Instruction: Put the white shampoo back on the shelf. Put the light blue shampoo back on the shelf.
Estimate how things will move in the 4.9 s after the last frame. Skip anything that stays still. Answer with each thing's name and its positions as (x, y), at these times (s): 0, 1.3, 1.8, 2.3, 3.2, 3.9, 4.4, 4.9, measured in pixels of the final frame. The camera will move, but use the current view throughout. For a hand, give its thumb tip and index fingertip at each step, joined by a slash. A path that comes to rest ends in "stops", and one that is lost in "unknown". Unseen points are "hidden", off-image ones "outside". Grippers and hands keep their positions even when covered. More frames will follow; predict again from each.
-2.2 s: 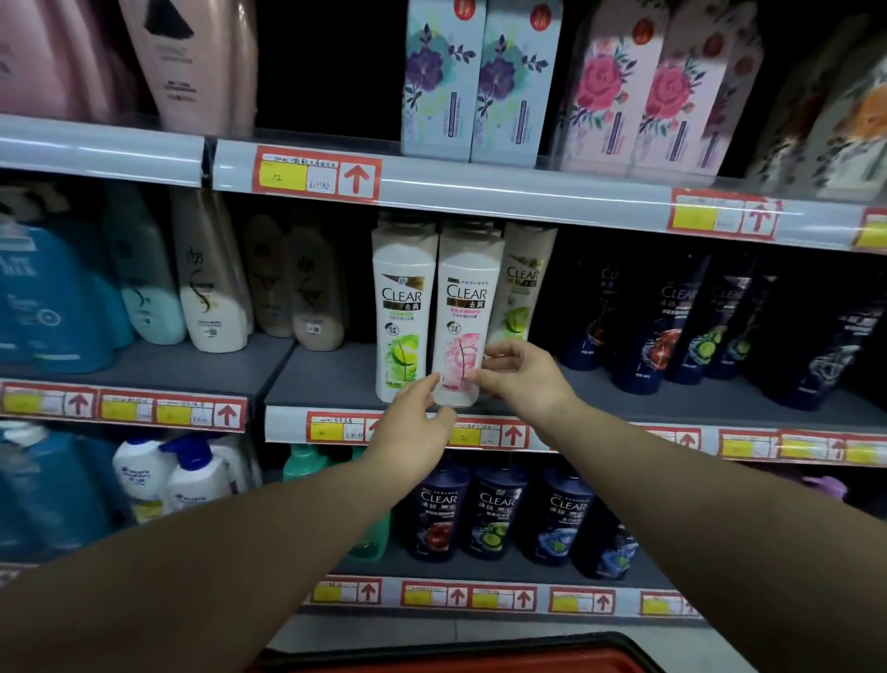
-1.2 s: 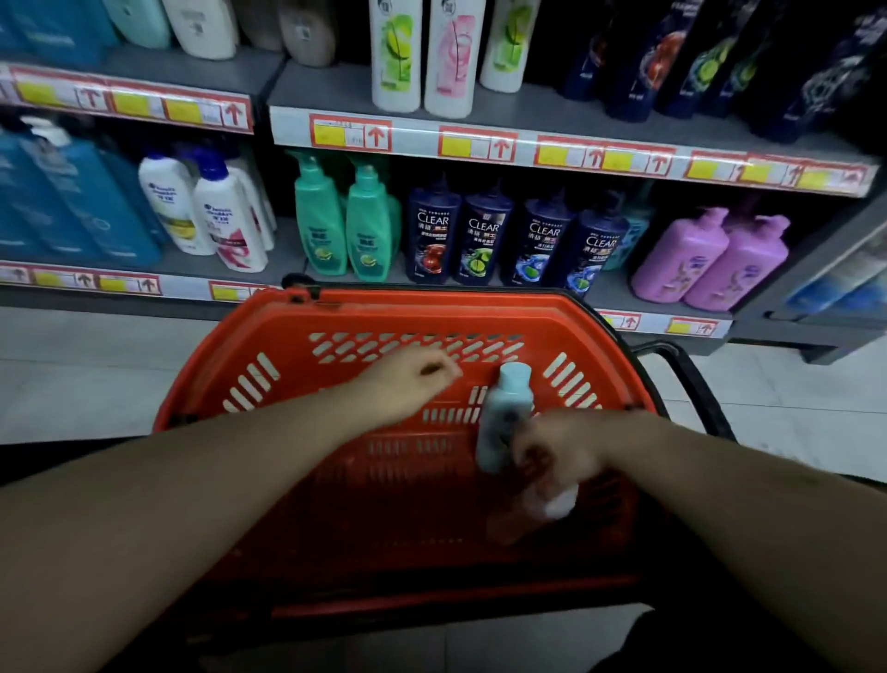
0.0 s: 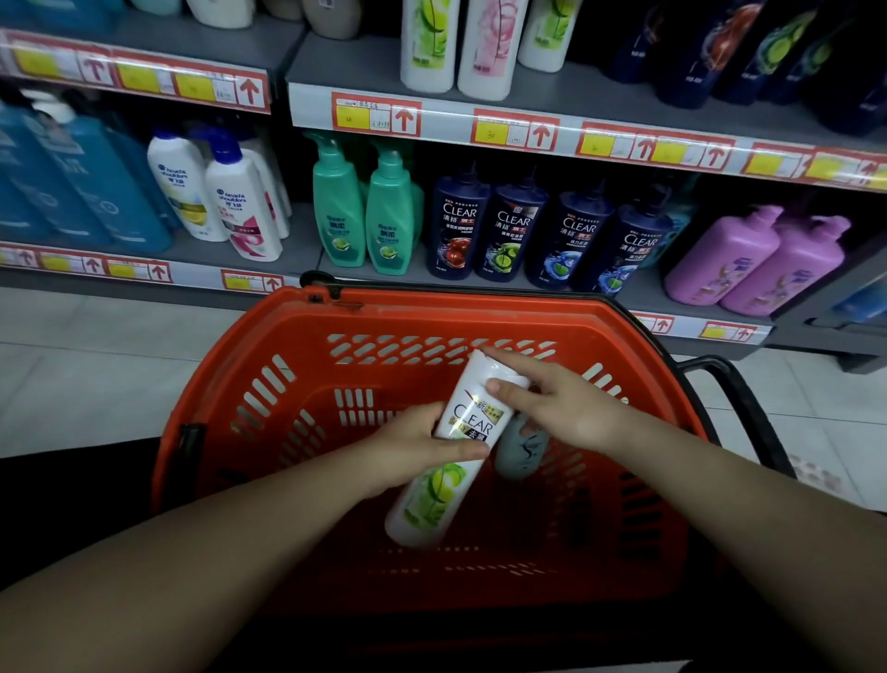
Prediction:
white Clear shampoo bottle with green label: (455, 451) hidden hidden outside outside stops

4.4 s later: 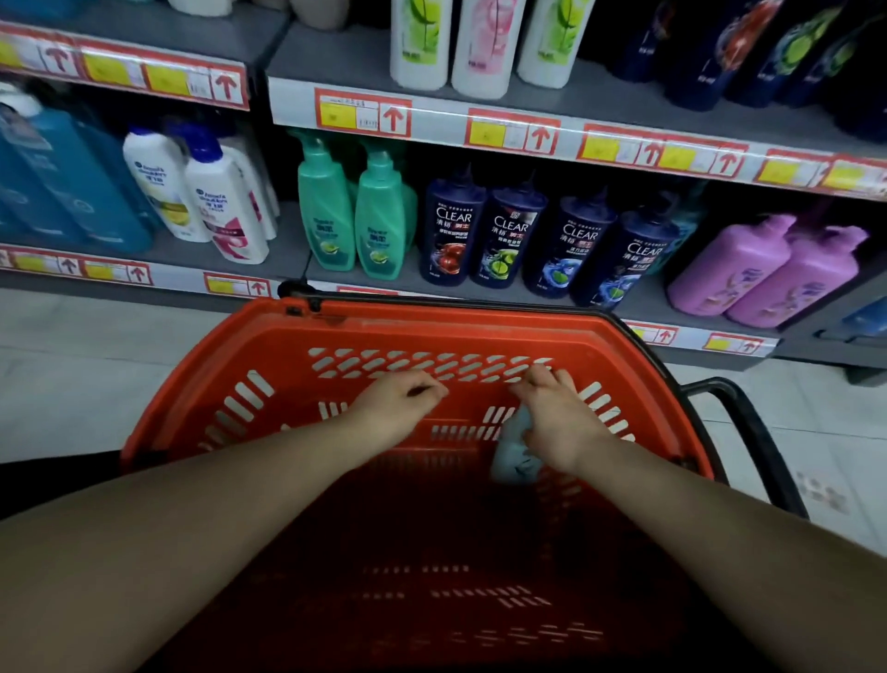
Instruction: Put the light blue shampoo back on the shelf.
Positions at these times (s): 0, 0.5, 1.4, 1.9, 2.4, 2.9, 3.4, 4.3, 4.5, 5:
light blue shampoo bottle: (518, 444) (507, 456) (385, 298) (279, 130) outside outside outside outside outside outside
left hand: (442, 388)/(451, 397) (440, 417)/(449, 407) (353, 311)/(361, 240) (174, 96)/(176, 83) outside outside outside outside outside outside
right hand: (528, 423)/(509, 384) (506, 457)/(517, 434) (365, 351)/(349, 280) (193, 125)/(188, 70) outside outside outside outside outside outside

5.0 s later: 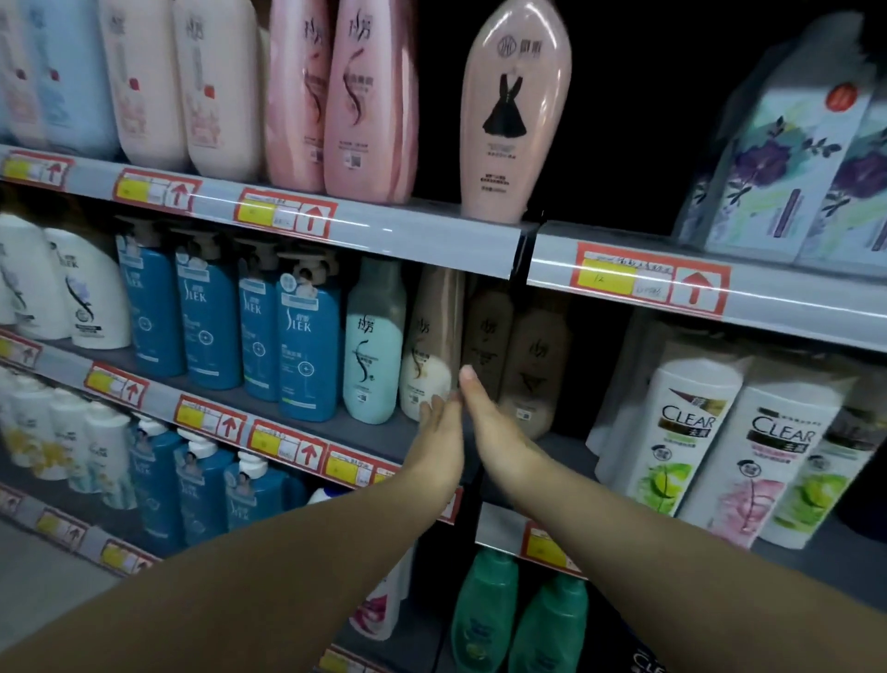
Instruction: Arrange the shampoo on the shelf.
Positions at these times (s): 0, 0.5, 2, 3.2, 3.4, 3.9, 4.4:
white Clear shampoo bottle with pink label: (766, 455) (766, 455) (744, 452) stops
left hand: (467, 378)/(451, 390) (454, 358)/(439, 364) (683, 493)/(652, 440) outside/(772, 460) (873, 486)/(775, 463) outside/(881, 534) outside
right hand: (462, 367)/(456, 376) (455, 354)/(439, 374) (717, 503)/(739, 450) outside/(828, 474) outside/(810, 471) outside outside

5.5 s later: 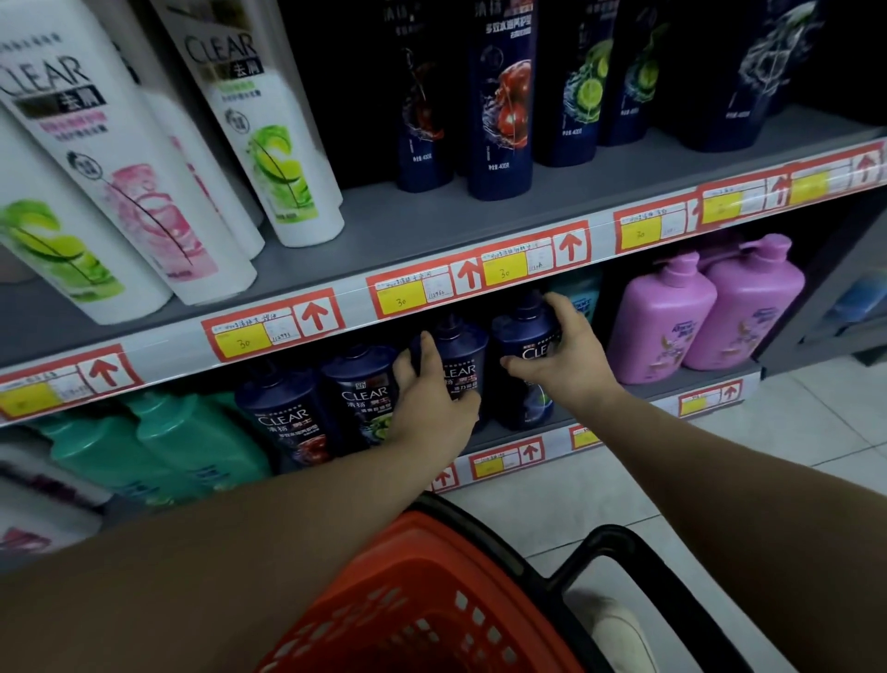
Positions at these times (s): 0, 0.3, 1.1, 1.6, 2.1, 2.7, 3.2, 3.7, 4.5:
left hand: (468, 382)/(419, 325) (468, 385)/(419, 328) (473, 387)/(421, 332) (374, 419)/(389, 415) (264, 411)/(251, 391) (277, 421)/(241, 370) (61, 528)/(69, 521) (75, 467)/(49, 450) (55, 495)/(49, 483)
right hand: (498, 367)/(532, 299) (505, 365)/(539, 300) (505, 376)/(499, 340) (380, 372)/(380, 349) (333, 344)/(366, 356) (323, 357)/(364, 373) (229, 440)/(251, 455) (92, 425)/(156, 412) (125, 431)/(181, 409)

